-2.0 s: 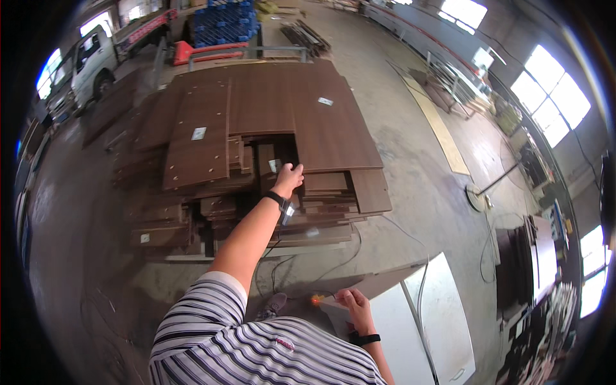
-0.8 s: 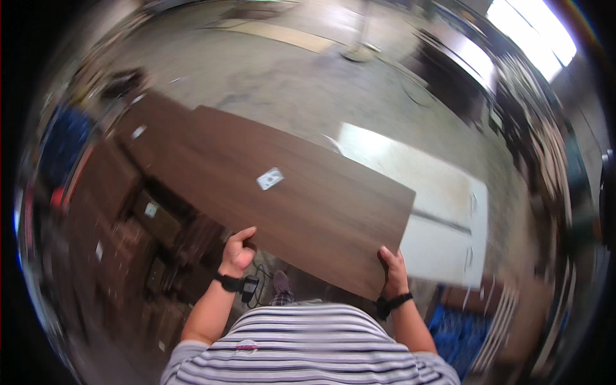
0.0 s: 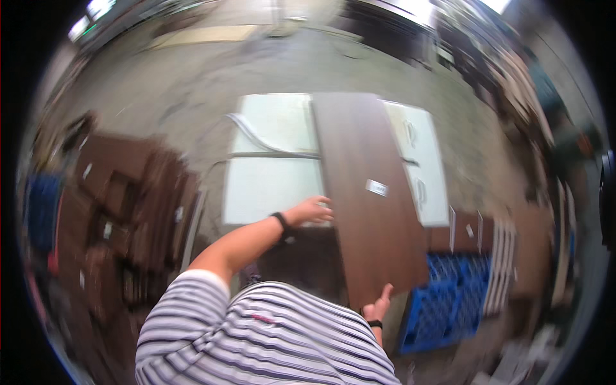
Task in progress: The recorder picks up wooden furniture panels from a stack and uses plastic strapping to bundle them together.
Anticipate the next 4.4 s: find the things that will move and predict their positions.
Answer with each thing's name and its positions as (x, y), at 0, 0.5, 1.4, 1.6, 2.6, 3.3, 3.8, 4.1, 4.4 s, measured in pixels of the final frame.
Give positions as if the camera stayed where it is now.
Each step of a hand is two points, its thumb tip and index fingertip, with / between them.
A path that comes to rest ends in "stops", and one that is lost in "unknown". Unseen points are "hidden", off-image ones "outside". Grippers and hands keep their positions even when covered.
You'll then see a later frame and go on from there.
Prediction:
wide brown wooden panel: (368, 193) (347, 173) stops
brown panel with drilled holes: (85, 279) (85, 279) (84, 265) (86, 265) (110, 246) (103, 300) (104, 358) (99, 347) (94, 336)
left hand: (331, 208)/(331, 201) (140, 266)/(145, 265) (121, 289)/(118, 284) (130, 289)/(126, 282) (128, 261)/(125, 248) (136, 308)/(130, 297) (132, 372)/(129, 366) (126, 362)/(124, 356) (118, 354)/(115, 349)
right hand: (391, 285)/(382, 281) (336, 247)/(336, 249) (213, 237)/(214, 240) (173, 251)/(176, 251) (187, 238)/(186, 229) (146, 275)/(142, 270) (140, 338)/(141, 337) (132, 339)/(134, 339) (124, 335)/(125, 337)

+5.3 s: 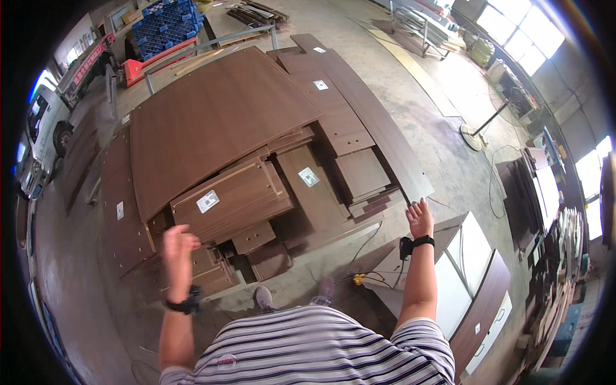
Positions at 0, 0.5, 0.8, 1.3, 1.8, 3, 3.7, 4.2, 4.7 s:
long narrow brown panel: (371, 111) (371, 123) (363, 126) (288, 143) (240, 162) (196, 187) stops
short brown panel with holes: (327, 101) (327, 101) (327, 101) (327, 101) (327, 100) (289, 134) (268, 113) stops
wide brown wooden panel: hidden hidden (366, 114) (366, 114) (366, 114) (366, 114) (349, 123) (365, 152) (405, 227)
left hand: (185, 233)/(187, 224) (356, 185)/(352, 189) (385, 170)/(372, 163) (297, 190)/(290, 181) (237, 228)/(237, 222) (244, 298)/(250, 295) (350, 200)/(343, 187) (348, 240)/(338, 224) (374, 230)/(376, 227)
right hand: (422, 199)/(419, 203) (417, 203)/(409, 202) (405, 219)/(402, 212) (334, 258)/(325, 252) (334, 155)/(351, 128) (325, 149)/(328, 154) (395, 162)/(404, 164) (413, 200)/(418, 197) (432, 303)/(432, 296)

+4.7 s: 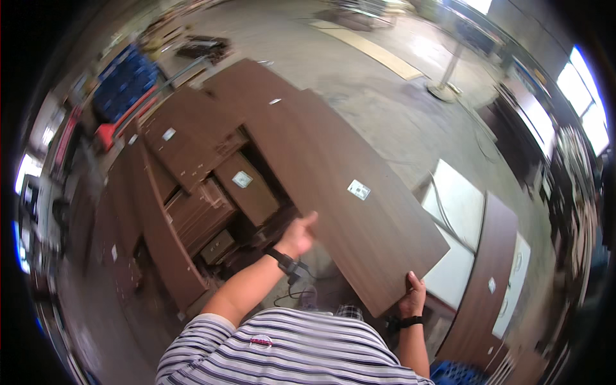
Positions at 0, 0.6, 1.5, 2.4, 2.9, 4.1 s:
wide brown wooden panel: (346, 197) (458, 282) (467, 282) (479, 279) (479, 279) (470, 277)
white plastic strap: (440, 204) (440, 204) (440, 204) (459, 209) (518, 261) (488, 264)
left hand: (314, 210)/(319, 207) (438, 271)/(439, 269) (457, 262)/(452, 264) (461, 228)/(470, 224) (504, 233)/(515, 218) (444, 279)/(440, 277)
right hand: (411, 270)/(411, 261) (455, 364)/(446, 361) (446, 355)/(440, 351) (515, 306)/(521, 299) (520, 287)/(519, 285) (472, 340)/(469, 342)

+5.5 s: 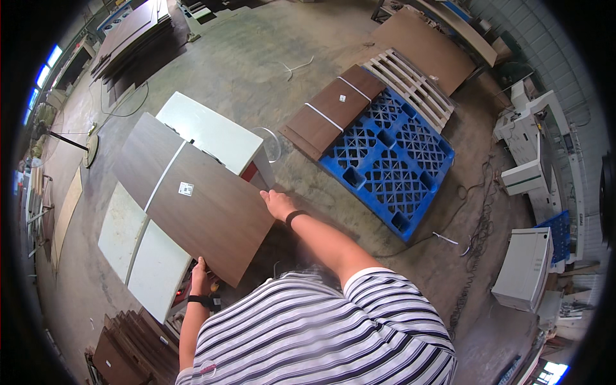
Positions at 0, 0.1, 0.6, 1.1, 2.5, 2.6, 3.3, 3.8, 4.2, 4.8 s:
wide brown wooden panel: (190, 197) (189, 197) (189, 198) (187, 200) (370, 235) (388, 239) (460, 214) (470, 164) (465, 137) (448, 135)
white plastic strap: (166, 175) (166, 175) (166, 176) (166, 176) (302, 210) (328, 212) (442, 190) (457, 146) (450, 123) (438, 122)
left hand: (200, 254)/(213, 257) (199, 254)/(212, 257) (205, 254)/(218, 254) (205, 249)/(218, 245) (240, 240)/(245, 239) (262, 241)/(265, 241) (379, 192)/(380, 195) (400, 167)/(403, 171) (405, 142)/(405, 146) (421, 159)/(420, 161)
right hand: (262, 189)/(271, 196) (262, 189)/(271, 196) (269, 189)/(277, 194) (278, 186)/(283, 191) (431, 246)/(424, 233) (439, 251)/(432, 242) (480, 260)/(473, 255) (496, 206)/(494, 203) (486, 166)/(483, 162) (456, 166)/(453, 165)

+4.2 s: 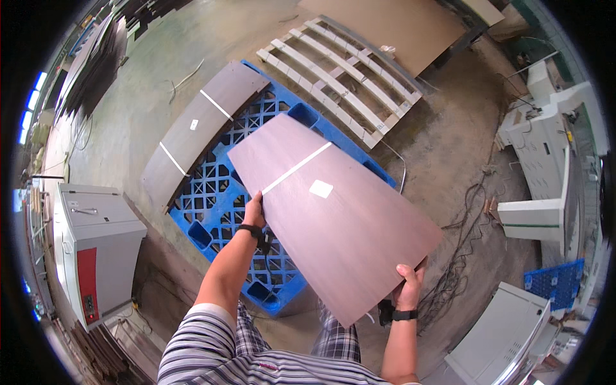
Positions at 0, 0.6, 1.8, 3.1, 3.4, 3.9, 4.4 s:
wide brown wooden panel: (327, 210) (330, 176) (322, 147) stops
white plastic strap: (296, 167) (312, 146) (321, 148) stops
left hand: (262, 188)/(272, 190) (310, 205)/(317, 207) (224, 336)/(227, 331) (114, 359)/(115, 355) (113, 364)/(113, 362) (95, 351)/(99, 353) (95, 354)/(98, 354)
right hand: (404, 267)/(417, 244) (381, 221)/(383, 213) (397, 311)/(399, 308) (97, 296)/(98, 297) (70, 318)/(74, 320) (71, 319)/(73, 318) (74, 322)/(77, 319)

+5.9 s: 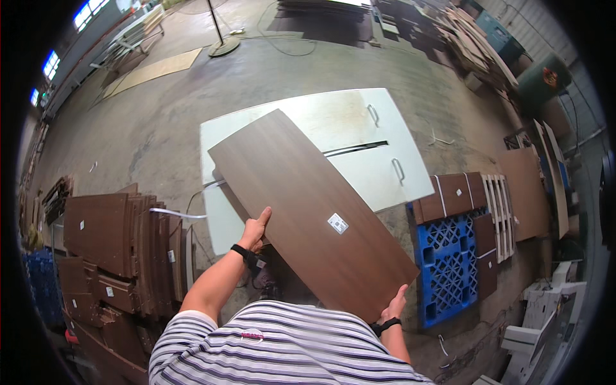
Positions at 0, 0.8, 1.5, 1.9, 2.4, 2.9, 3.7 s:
stacked brown wooden panels: (313, 217) (359, 185) (357, 171) stops
white plastic strap: (183, 214) (183, 214) (203, 182) (305, 152) (342, 131) (332, 126) (345, 134)
left hand: (268, 206)/(271, 218) (303, 166)/(302, 164) (209, 176)/(206, 175) (260, 170)/(274, 151) (224, 155)/(230, 138) (228, 156)/(233, 137) (273, 198)/(273, 188)
right hand: (408, 281)/(395, 280) (408, 263)/(394, 258) (450, 214)/(442, 214) (331, 154)/(327, 141) (415, 128)/(413, 127) (391, 133)/(391, 134) (390, 249)/(378, 247)

